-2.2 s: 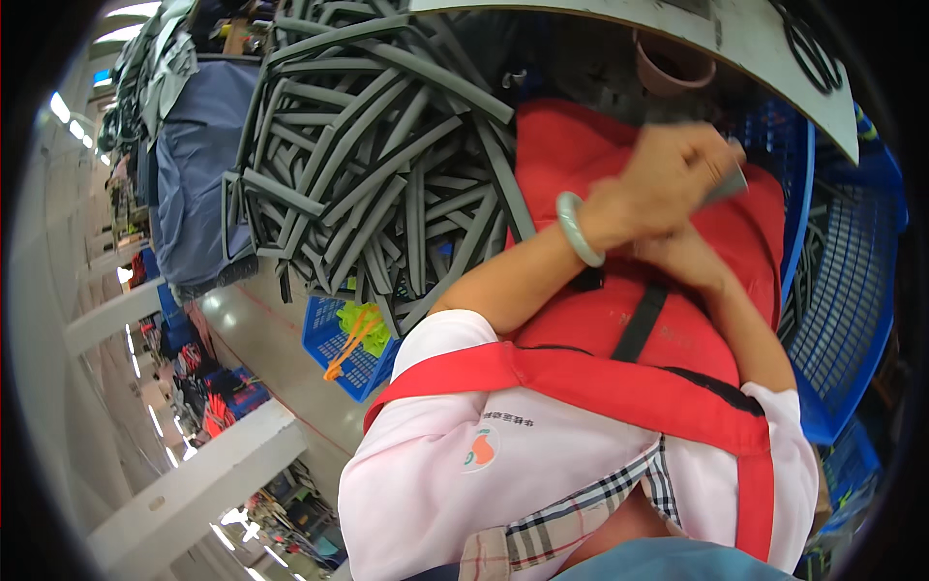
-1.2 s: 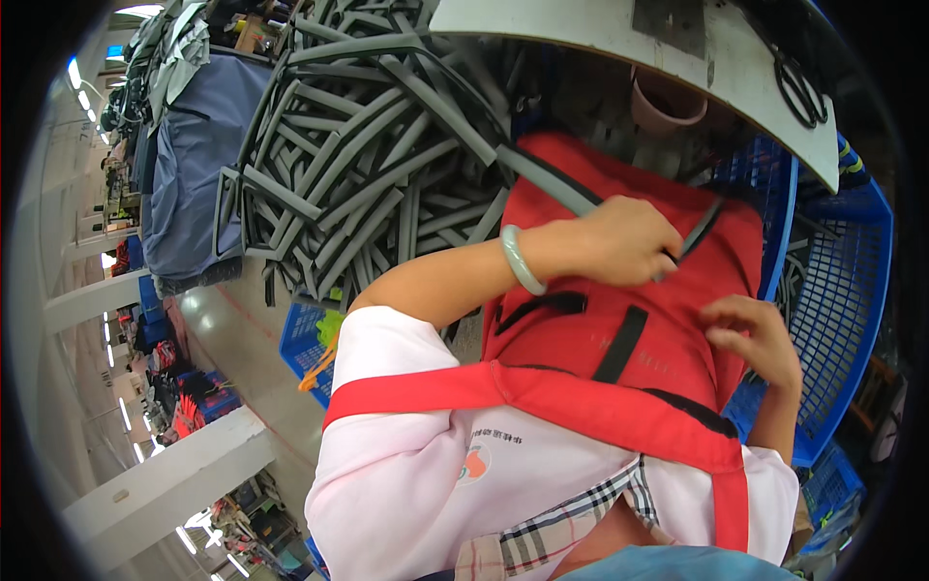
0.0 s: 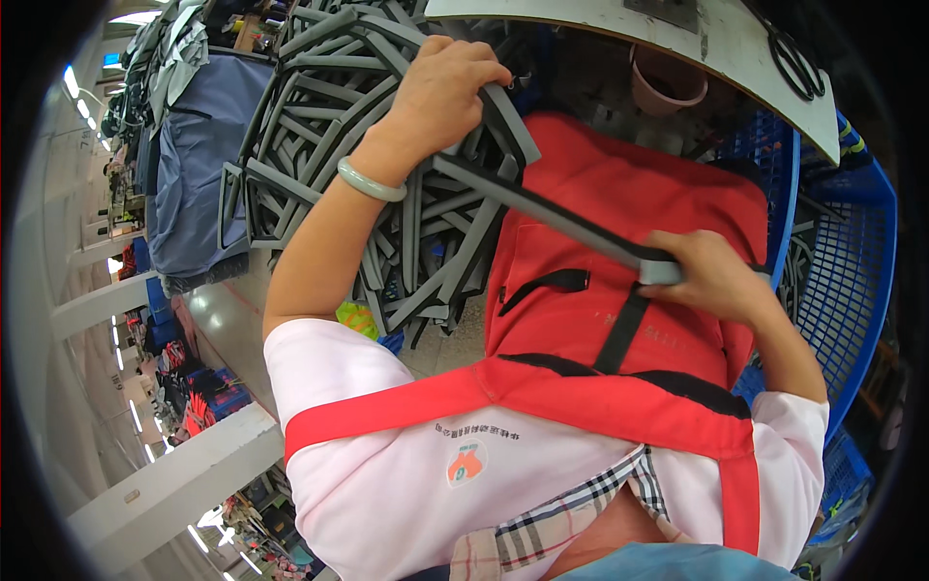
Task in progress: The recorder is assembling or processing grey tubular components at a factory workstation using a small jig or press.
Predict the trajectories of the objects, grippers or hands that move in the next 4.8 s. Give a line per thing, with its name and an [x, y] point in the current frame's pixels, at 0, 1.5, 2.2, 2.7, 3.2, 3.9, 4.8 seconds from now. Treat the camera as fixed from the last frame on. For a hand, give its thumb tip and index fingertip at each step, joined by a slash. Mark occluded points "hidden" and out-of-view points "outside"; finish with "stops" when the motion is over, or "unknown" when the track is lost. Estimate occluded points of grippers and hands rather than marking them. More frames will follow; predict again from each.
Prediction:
grey tubular strips with black edging (first bunch): [573, 225] [440, 143] [608, 118] [695, 152] [686, 49] outside [741, 88]
left hand: [463, 89]/[502, 78] [512, 223]/[557, 214] [515, 167]/[535, 149] [657, 152]/[643, 130] [667, 36]/[656, 33] outside [689, 25]/[674, 19]
right hand: [650, 293]/[649, 257] [388, 66]/[393, 88] [650, 140]/[649, 120] [743, 172]/[735, 140] [738, 68]/[723, 33] [718, 11]/outside [638, 111]/[632, 95]

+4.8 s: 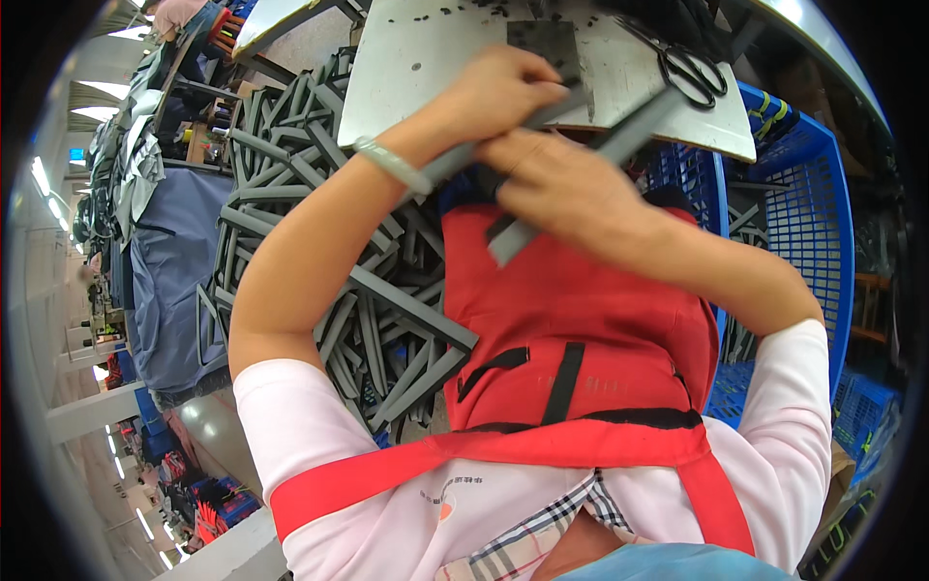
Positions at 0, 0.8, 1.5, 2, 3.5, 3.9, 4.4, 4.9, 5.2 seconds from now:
grey tubular strips with black edging (first bunch): [624, 141] [641, 106] [619, 39] [620, 17] [571, 261] [632, 436] [639, 171] [644, 52] [632, 29]
left hand: [564, 95]/[551, 89] [559, 103]/[551, 116] [531, 39]/[527, 36] [519, 19]/[525, 17] [501, 206]/[501, 187] [512, 416]/[505, 405] [536, 173]/[531, 164] [542, 59]/[535, 60] [533, 38]/[524, 39]
right hand: [527, 206]/[518, 193] [644, 124]/[631, 60] [611, 59]/[619, 22] [604, 41]/[630, 26] [582, 294]/[581, 264] [651, 431]/[645, 403] [648, 200]/[659, 152] [643, 75]/[653, 50] [628, 52]/[640, 28]

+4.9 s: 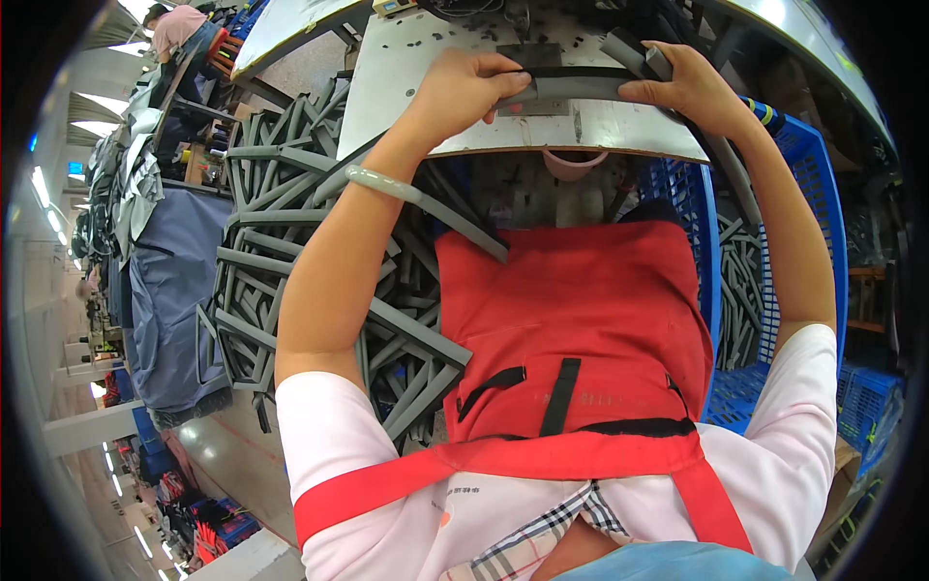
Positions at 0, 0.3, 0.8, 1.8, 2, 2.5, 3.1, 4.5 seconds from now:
grey tubular strips with black edging (first bunch): [624, 70] [613, 47] [644, 42] [622, 60] [625, 53] [623, 37] [573, 153] [657, 67]
left hand: [527, 83]/[521, 83] [517, 62]/[510, 63] [475, 35]/[469, 34] [521, 76]/[515, 77] [520, 66]/[514, 68] [515, 45]/[514, 56] [516, 93]/[506, 89] [532, 85]/[526, 83]
right hand: [624, 93]/[633, 67] [609, 70]/[621, 45] [649, 77]/[632, 49] [627, 92]/[636, 34] [625, 85]/[633, 28] [623, 70]/[637, 24] [608, 160]/[597, 129] [668, 102]/[666, 66]

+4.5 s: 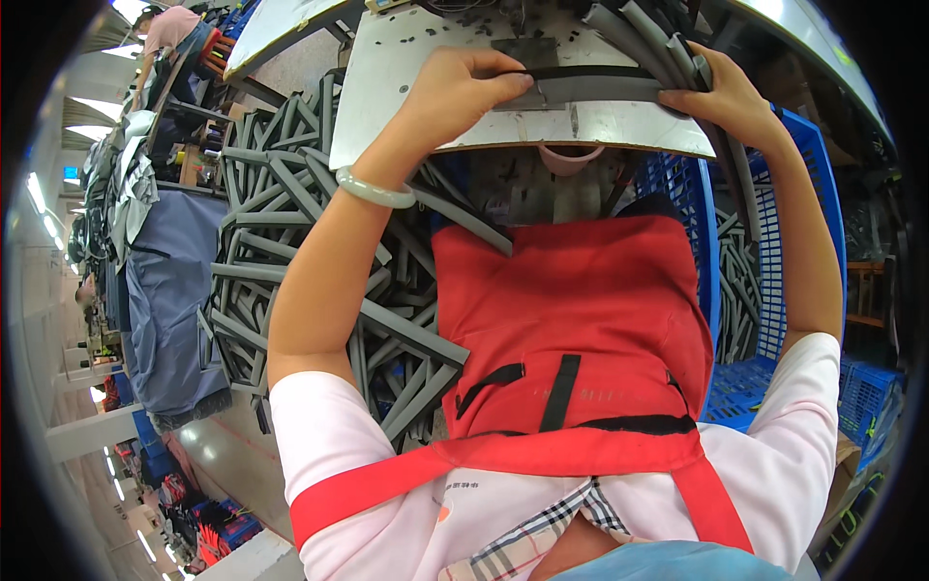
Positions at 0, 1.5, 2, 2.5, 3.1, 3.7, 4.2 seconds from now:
grey tubular strips with black edging (first bunch): [656, 61] [733, 285] hidden hidden hidden hidden hidden
grey tubular strips with black edging (second bunch): hidden hidden hidden hidden [526, 289] [624, 283] [610, 206]
small grey strip offcut: hidden [430, 111] [475, 172] [483, 291] hidden hidden hidden
left hand: [530, 80]/[523, 79] [430, 106]/[420, 107] [461, 141]/[479, 163] [473, 221]/[476, 270] [612, 307]/[610, 306] [585, 300]/[565, 284] [590, 196]/[568, 213]
right hand: [668, 96]/[665, 61] [738, 277]/[727, 273] [723, 267]/[728, 251] [598, 269]/[592, 258] [554, 287]/[536, 283] [674, 268]/[654, 260] [627, 214]/[619, 180]

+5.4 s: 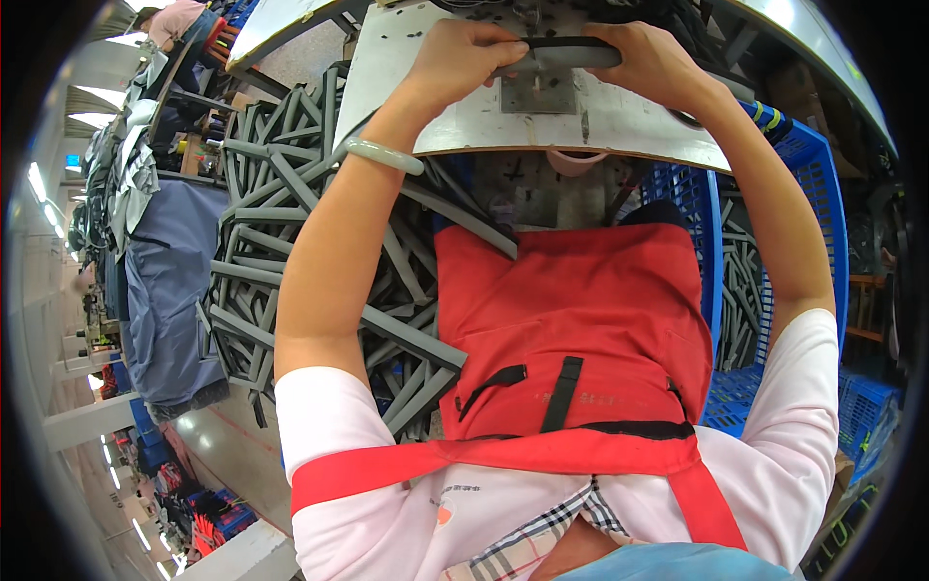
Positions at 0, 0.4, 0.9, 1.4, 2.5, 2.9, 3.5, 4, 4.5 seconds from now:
grey tubular strips with black edging (second bunch): [569, 54] [583, 20] [510, 170] [613, 70] [639, 29] [606, 152] [628, 109] [635, 54] [640, 46]
left hand: [525, 52]/[518, 50] [460, 10]/[461, 10] [549, 93]/[540, 112] [508, 79]/[509, 81] [492, 9]/[499, 17] [593, 118]/[585, 118] [475, 130]/[475, 136] [477, 63]/[471, 62] [470, 50]/[472, 49]
right hand: [595, 66]/[586, 28] [606, 49]/[599, 13] [537, 164]/[513, 138] [646, 81]/[633, 35] [669, 60]/[668, 25] [527, 186]/[512, 168] [669, 134]/[672, 73] [658, 84]/[662, 33] [659, 76]/[656, 28]

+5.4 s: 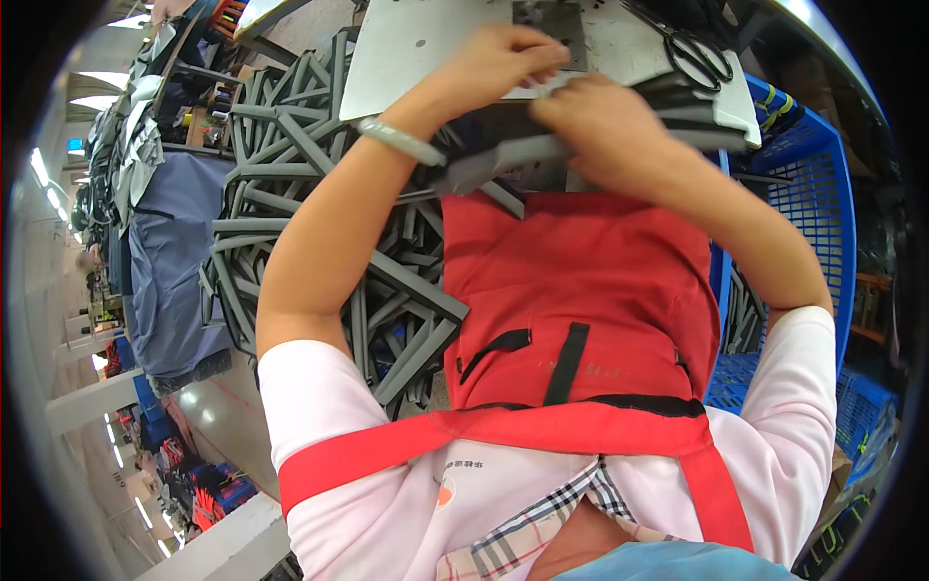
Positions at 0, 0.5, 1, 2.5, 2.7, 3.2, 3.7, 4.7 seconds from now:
grey tubular strips with black edging (second bunch): [653, 119] [677, 40] [674, 10] [676, 4] outside outside [675, 0] [693, 40]
left hand: [569, 62]/[563, 66] [464, 55]/[463, 58] [462, 14]/[466, 18] outside/[457, 1] [451, 2]/[456, 4] outside/[456, 2] outside/[455, 2] [445, 61]/[448, 70]
right hand: [565, 137]/[557, 123] [683, 67]/[685, 27] [675, 38]/[679, 15] [676, 27]/[674, 10] [669, 29]/outside [669, 25]/outside [675, 30]/[675, 14] [694, 61]/[698, 35]

